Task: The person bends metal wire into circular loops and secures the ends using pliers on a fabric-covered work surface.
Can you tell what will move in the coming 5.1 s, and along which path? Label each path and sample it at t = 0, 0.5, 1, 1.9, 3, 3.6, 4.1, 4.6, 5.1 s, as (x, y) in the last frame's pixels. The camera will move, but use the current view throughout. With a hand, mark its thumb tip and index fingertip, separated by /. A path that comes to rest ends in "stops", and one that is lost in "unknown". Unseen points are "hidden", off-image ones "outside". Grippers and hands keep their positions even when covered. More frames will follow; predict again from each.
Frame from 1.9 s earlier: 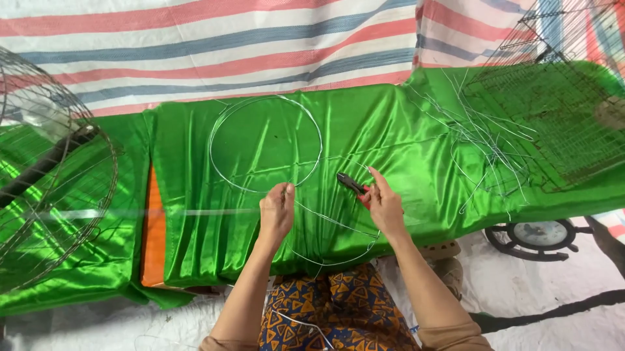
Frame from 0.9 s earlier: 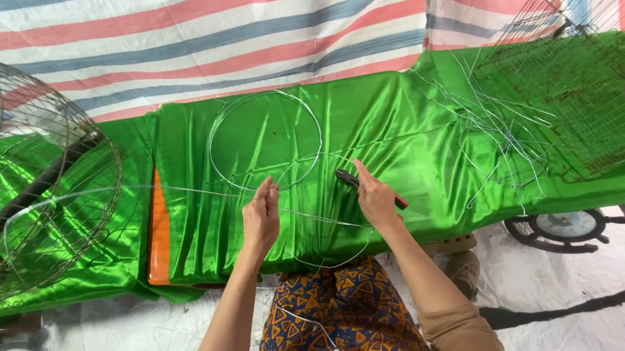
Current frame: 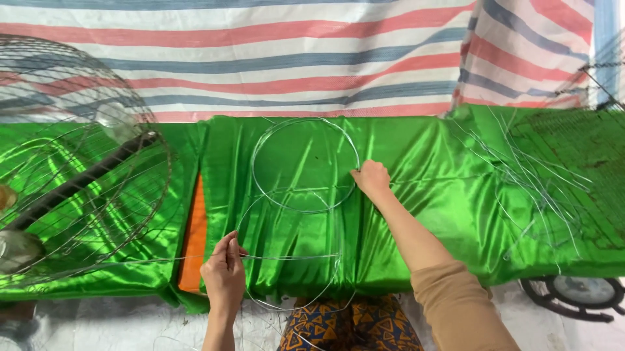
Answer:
large wire loop: (306, 165) (304, 175) (308, 173) (358, 102) (307, 212) (309, 210) (312, 203) (315, 203) (318, 206)
small wire loop with long tail: (290, 249) (254, 259) (240, 283) (259, 240) (332, 240) stops
left hand: (234, 243)/(236, 234) (202, 256)/(208, 249) (183, 273)/(184, 262) (218, 235)/(220, 228) (180, 235)/(159, 224) (238, 202)/(238, 171) (240, 190)/(237, 163) (248, 202)/(242, 172) (256, 207)/(248, 179)
right hand: (352, 172)/(364, 177) (358, 170)/(359, 174) (354, 146)/(356, 148) (423, 78)/(416, 72) (361, 184)/(354, 184) (362, 182)/(355, 181) (371, 173)/(363, 172) (377, 172)/(370, 171) (378, 178)/(371, 176)

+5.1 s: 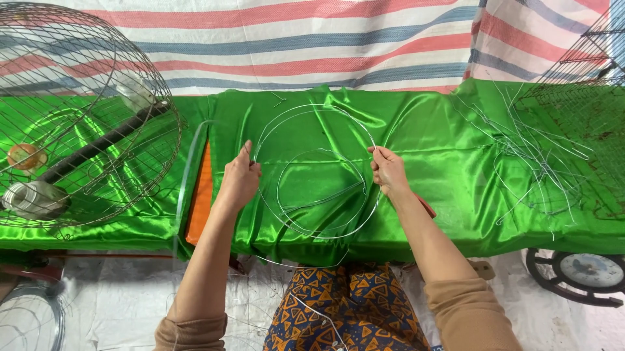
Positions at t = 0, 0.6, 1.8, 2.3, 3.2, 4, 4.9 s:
large wire loop: (317, 172) (316, 171) (316, 172) (314, 173) (318, 181) (331, 173) (379, 242)
left hand: (258, 169)/(252, 144) (253, 166)/(255, 168) (252, 164)/(251, 171) (251, 163)/(255, 170) (255, 161)/(259, 164) (238, 153)/(242, 154) (342, 189)/(335, 157)
right hand: (377, 148)/(371, 147) (375, 148)/(369, 147) (376, 148)/(369, 147) (370, 155)/(365, 154) (392, 127)/(388, 117) (404, 132)/(395, 123) (448, 200)/(426, 202)

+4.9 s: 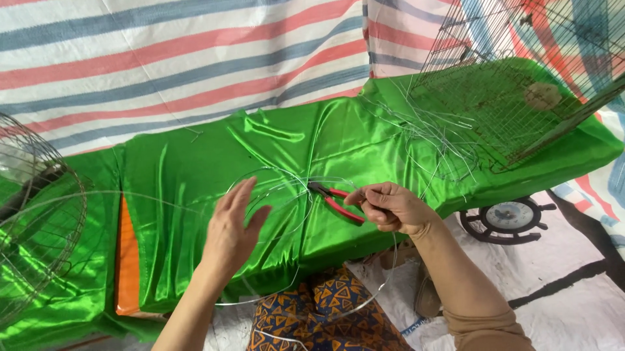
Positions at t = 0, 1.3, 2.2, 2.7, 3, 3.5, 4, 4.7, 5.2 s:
large wire loop: (317, 249) (307, 291) (307, 301) (308, 300) (311, 301) (315, 299) (314, 299) (320, 299) (314, 281)
left hand: (268, 209)/(254, 179) (273, 240)/(281, 235) (280, 255)/(287, 252) (279, 254)/(288, 251) (285, 261)/(287, 252) (286, 262)/(285, 251) (280, 261)/(288, 255) (272, 263)/(281, 260) (254, 254)/(267, 256)
right hand: (367, 191)/(349, 199) (324, 220)/(318, 218) (321, 233)/(323, 237) (322, 232)/(322, 231) (326, 232)/(323, 218) (339, 208)/(339, 218) (341, 234)/(344, 219) (362, 210)/(361, 216) (357, 233)/(344, 214)

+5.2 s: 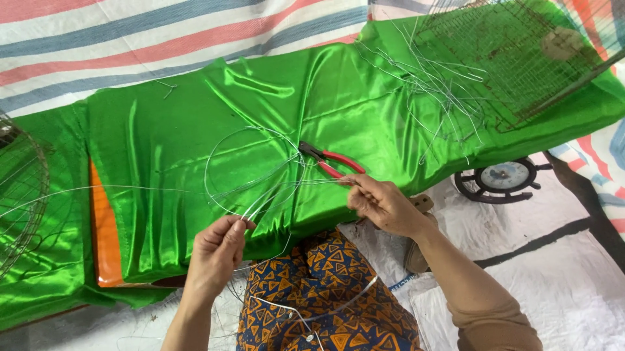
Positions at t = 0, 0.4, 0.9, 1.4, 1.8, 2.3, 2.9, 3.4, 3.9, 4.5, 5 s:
large wire loop: (307, 253) (310, 254) (306, 275) (309, 273) (309, 266) (317, 275) (314, 275) (293, 277) (292, 263) (292, 285) (291, 284)
left hand: (241, 227)/(255, 229) (257, 218)/(258, 203) (264, 211)/(267, 208) (261, 215)/(269, 213) (262, 214)/(266, 205) (273, 227)/(276, 224) (264, 219)/(274, 212) (261, 227)/(263, 212) (232, 235)/(237, 235) (236, 238)/(240, 230) (224, 236)/(235, 234)
right hand: (353, 202)/(339, 182) (351, 187)/(340, 180) (332, 215)/(318, 213) (346, 180)/(330, 173) (327, 188)/(317, 186) (333, 201)/(323, 202) (322, 199)/(309, 202) (304, 208)/(299, 205) (297, 184)/(291, 177) (289, 190)/(275, 173) (290, 187)/(284, 188)

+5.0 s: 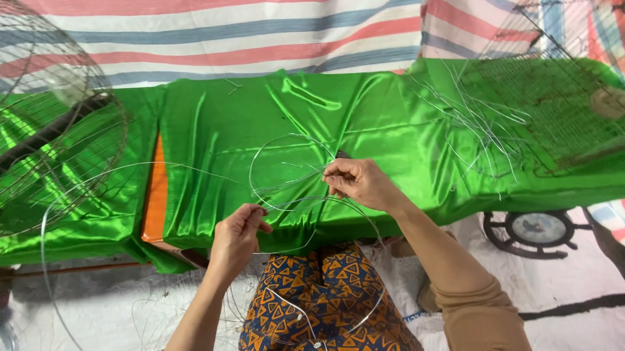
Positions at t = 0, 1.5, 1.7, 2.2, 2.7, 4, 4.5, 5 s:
large wire loop: (311, 269) (301, 276) (306, 277) (306, 274) (313, 276) (308, 278) (308, 278) (302, 284)
left hand: (259, 214)/(268, 215) (303, 203)/(292, 208) (300, 203)/(291, 213) (298, 216)/(297, 211) (300, 220)/(300, 218) (299, 214)/(294, 213) (294, 216)/(290, 223) (289, 212)/(281, 217)
right hand: (327, 180)/(322, 180) (322, 203)/(313, 201) (322, 212)/(314, 209) (331, 207)/(326, 204) (316, 209)/(316, 212) (320, 219)/(323, 221) (320, 220)/(324, 213) (315, 229)/(318, 226)

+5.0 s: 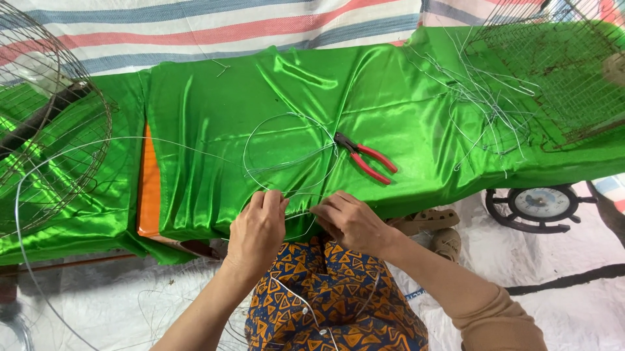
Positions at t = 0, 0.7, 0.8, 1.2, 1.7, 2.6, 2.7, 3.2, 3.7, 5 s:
large wire loop: (303, 275) (303, 277) (305, 275) (307, 279) (302, 270) (302, 260) (298, 253) (302, 249) (307, 253) (322, 262)
left hand: (286, 202)/(278, 207) (280, 210)/(279, 210) (277, 210)/(274, 211) (285, 236)/(284, 226) (283, 222)/(285, 217) (272, 204)/(264, 202) (259, 205)/(251, 203) (257, 201)/(262, 199) (261, 214)/(268, 232) (277, 224)/(263, 231)
right hand: (314, 218)/(318, 215) (317, 219)/(312, 219) (314, 222)/(311, 221) (312, 223)/(313, 224) (265, 254)/(267, 253) (284, 247)/(271, 249) (335, 227)/(325, 237) (313, 255)/(294, 223) (327, 190)/(332, 197) (333, 198)/(330, 203)

